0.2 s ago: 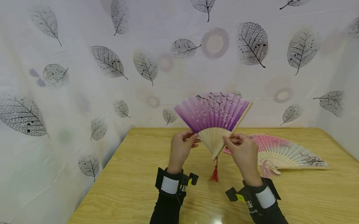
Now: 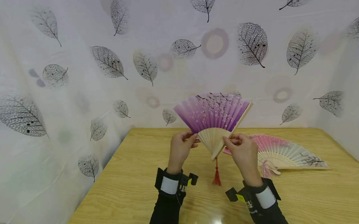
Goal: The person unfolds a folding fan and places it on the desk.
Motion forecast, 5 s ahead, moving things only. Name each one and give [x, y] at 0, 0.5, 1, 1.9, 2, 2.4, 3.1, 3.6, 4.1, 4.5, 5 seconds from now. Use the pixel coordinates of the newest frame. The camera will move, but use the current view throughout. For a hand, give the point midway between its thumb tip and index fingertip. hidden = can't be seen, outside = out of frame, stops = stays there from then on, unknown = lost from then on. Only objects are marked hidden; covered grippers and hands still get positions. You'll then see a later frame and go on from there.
purple folding fan with red tassel: [214, 120] [214, 120] [213, 118] [212, 117] [212, 117] [212, 116] [212, 115] [211, 114] [212, 113] stops
left hand: [197, 133] [196, 133] [194, 133] [192, 131] [192, 131] [190, 130] [189, 131] [188, 130] [188, 130] stops
right hand: [226, 138] [226, 139] [226, 139] [228, 139] [228, 139] [228, 138] [231, 139] [231, 139] [233, 138] stops

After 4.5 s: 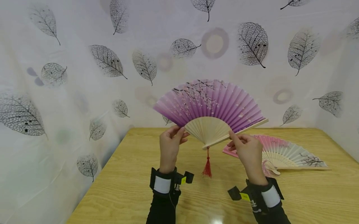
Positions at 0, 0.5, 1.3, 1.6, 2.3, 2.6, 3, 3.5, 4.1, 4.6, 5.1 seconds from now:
purple folding fan with red tassel: [209, 111] [210, 109] [209, 106] [209, 106] [209, 104] [209, 103] [209, 102] [208, 101] [204, 102] [183, 125] [180, 148]
left hand: [185, 127] [184, 126] [182, 125] [181, 125] [181, 125] [180, 124] [180, 124] [179, 124] [175, 124] [157, 136] [154, 150]
right hand: [229, 137] [231, 135] [233, 133] [233, 133] [233, 132] [233, 132] [234, 132] [234, 132] [231, 133] [207, 146] [199, 157]

